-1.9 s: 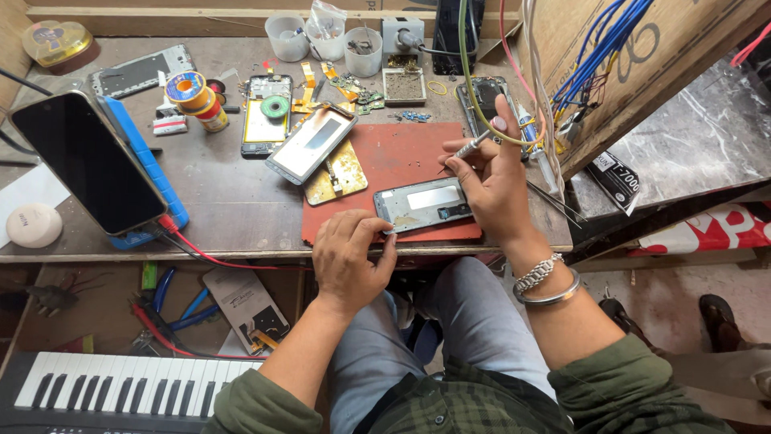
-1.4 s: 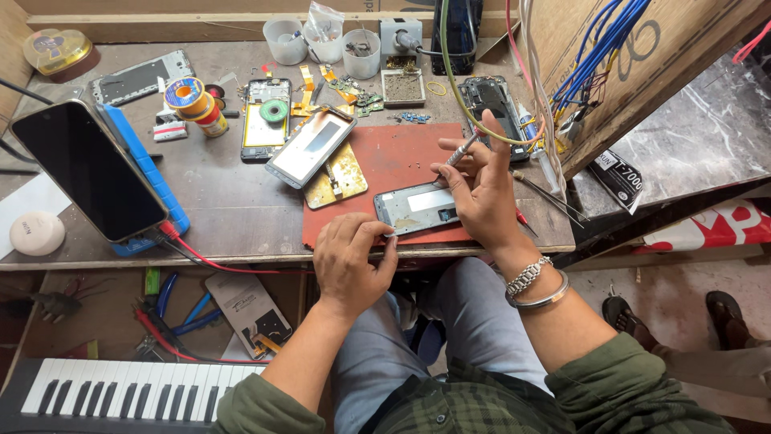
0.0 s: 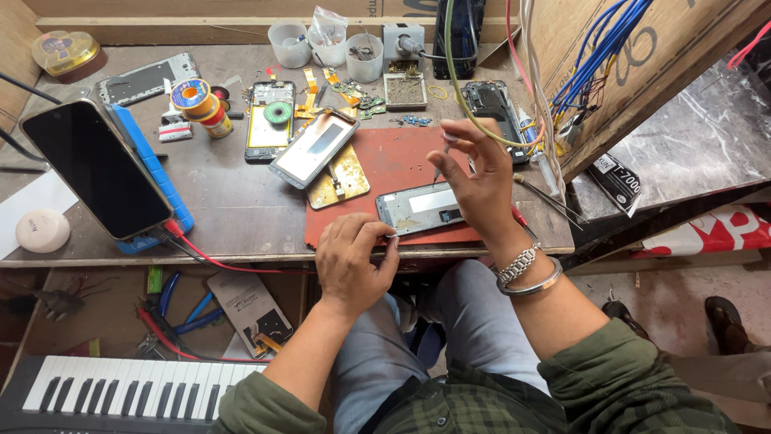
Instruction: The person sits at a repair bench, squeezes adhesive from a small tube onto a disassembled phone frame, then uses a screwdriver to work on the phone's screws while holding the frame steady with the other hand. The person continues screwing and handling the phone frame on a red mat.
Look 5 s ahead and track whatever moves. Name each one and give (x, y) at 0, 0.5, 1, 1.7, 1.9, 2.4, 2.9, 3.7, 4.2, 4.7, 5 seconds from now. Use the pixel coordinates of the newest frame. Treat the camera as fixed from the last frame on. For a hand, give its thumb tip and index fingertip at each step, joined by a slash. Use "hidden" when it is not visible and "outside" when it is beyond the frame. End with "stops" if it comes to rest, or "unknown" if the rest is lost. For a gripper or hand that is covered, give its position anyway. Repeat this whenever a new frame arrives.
small silver precision screwdriver with pink cap: (442, 158) (446, 154) (452, 149) (444, 134) (449, 131) (468, 147) (473, 147) (460, 153) stops
right hand: (432, 157)/(445, 125) (451, 143)/(453, 114) (435, 171)/(472, 103) (428, 141)/(433, 118) (430, 134)/(436, 125) (455, 158)/(455, 136) (461, 163)/(499, 101) (452, 152)/(461, 120) (455, 153)/(458, 116) (455, 142)/(467, 113) (463, 139)/(478, 113)

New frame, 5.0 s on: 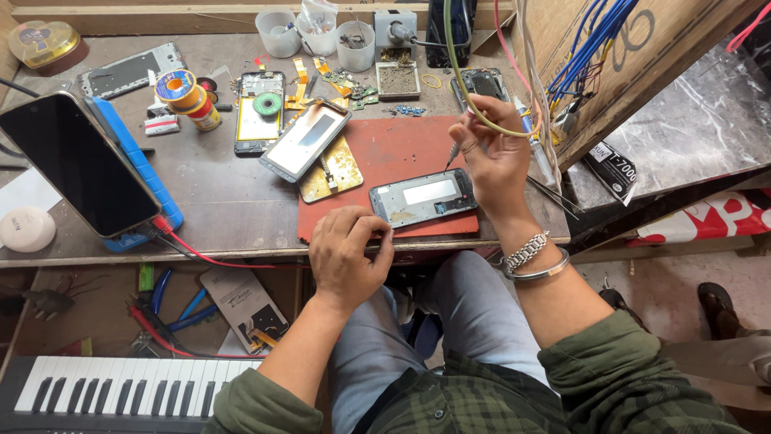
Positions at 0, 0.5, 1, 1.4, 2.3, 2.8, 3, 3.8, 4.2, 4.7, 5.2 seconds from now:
small silver precision screwdriver with pink cap: (457, 145) (460, 141) (455, 121) (437, 120) (485, 141) (482, 135) (481, 135) (473, 142) stops
right hand: (455, 129)/(470, 102) (467, 131)/(478, 97) (446, 139)/(483, 68) (419, 122)/(423, 114) (479, 146)/(525, 82) (470, 148)/(506, 92) (471, 148)/(503, 93) (459, 129)/(473, 106) (471, 122)/(480, 97) (481, 120)/(483, 93) (477, 120)/(491, 95)

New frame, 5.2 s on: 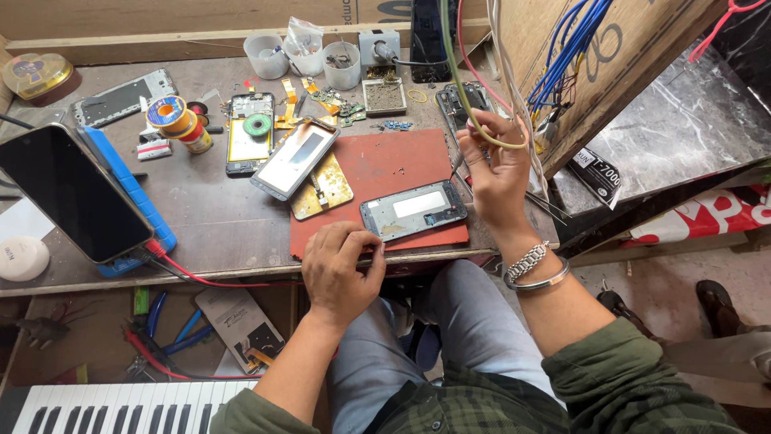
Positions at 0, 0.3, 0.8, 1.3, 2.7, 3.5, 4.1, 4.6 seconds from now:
small silver precision screwdriver with pink cap: (461, 154) (468, 143) (443, 133) (461, 165) (442, 179) (454, 170) (439, 188) (417, 158)
right hand: (459, 134)/(470, 110) (451, 161)/(487, 98) (455, 152)/(446, 95) (449, 177)/(446, 150) (449, 192)/(438, 146) (461, 176)/(447, 140) (455, 190)/(437, 160) (413, 170)/(413, 124)

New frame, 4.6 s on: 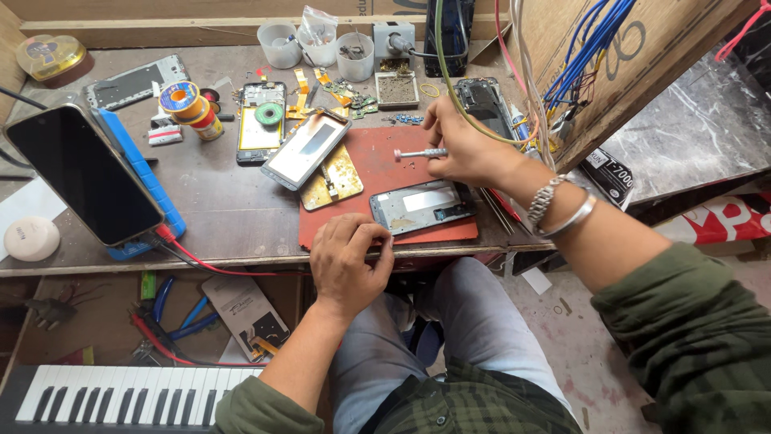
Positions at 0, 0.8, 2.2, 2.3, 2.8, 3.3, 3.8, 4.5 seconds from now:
small silver precision screwdriver with pink cap: (428, 153) (483, 151) (486, 162) (482, 163) (482, 161) (483, 163) (482, 161) (490, 153)
right hand: (423, 165)/(424, 118) (486, 160)/(493, 109) (477, 153)/(501, 129) (484, 152)/(495, 129) (489, 154)/(505, 126) (488, 150)/(500, 129) (490, 153)/(502, 129) (476, 157)/(508, 121)

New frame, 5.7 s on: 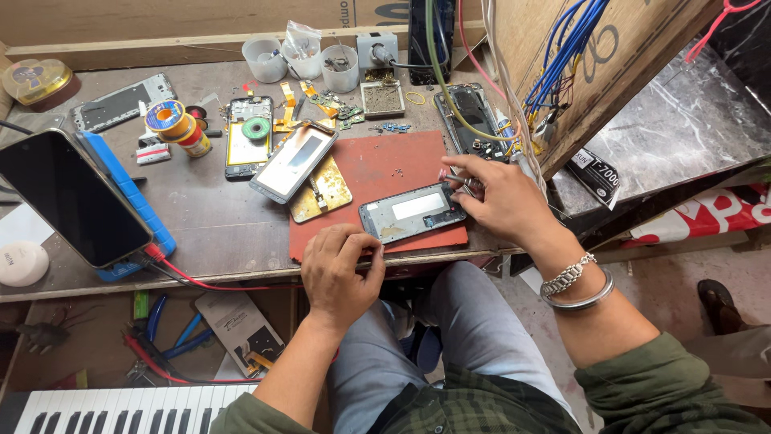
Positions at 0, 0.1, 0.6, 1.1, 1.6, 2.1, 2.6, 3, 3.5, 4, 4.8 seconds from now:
small silver precision screwdriver with pink cap: (463, 182) (460, 184) (452, 193) (451, 195) (445, 200) (425, 167) (432, 163) (419, 179) (407, 162) (459, 161) (488, 168)
left hand: (378, 249)/(372, 246) (378, 249)/(372, 246) (378, 249)/(372, 246) (378, 248)/(372, 245) (377, 249)/(371, 246) (377, 250)/(372, 245) (378, 250)/(372, 244) (378, 249)/(373, 245) (378, 249)/(373, 244) (380, 249)/(372, 244) (382, 246)/(370, 219)
right hand: (458, 197)/(444, 158) (457, 195)/(444, 165) (453, 199)/(442, 173) (462, 206)/(437, 171) (456, 203)/(440, 177) (421, 183)/(411, 143) (423, 178)/(414, 148) (426, 191)/(406, 164) (402, 169)/(396, 137) (469, 165)/(447, 125) (481, 176)/(509, 142)

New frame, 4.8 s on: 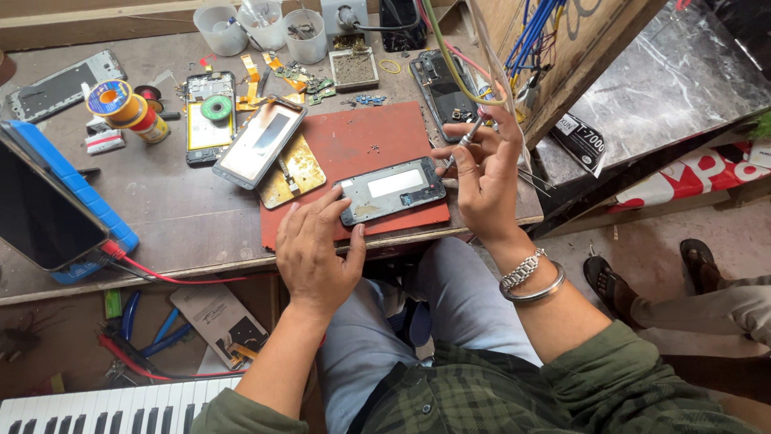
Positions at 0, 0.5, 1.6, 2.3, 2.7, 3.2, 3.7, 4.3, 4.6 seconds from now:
small silver precision screwdriver with pink cap: (466, 139) (456, 142) (454, 154) (447, 149) (456, 152) (458, 142) (446, 154) (436, 177) (437, 169)
left hand: (359, 227)/(344, 199) (358, 223)/(349, 206) (359, 221)/(351, 207) (359, 225)/(353, 210) stops
right hand: (459, 148)/(487, 109) (438, 150)/(467, 111) (454, 149)/(467, 118) (453, 147)/(456, 121) (458, 146)/(478, 121) (455, 155)/(475, 107) (443, 175)/(432, 116) (441, 191)/(419, 160) (441, 186)/(424, 148)

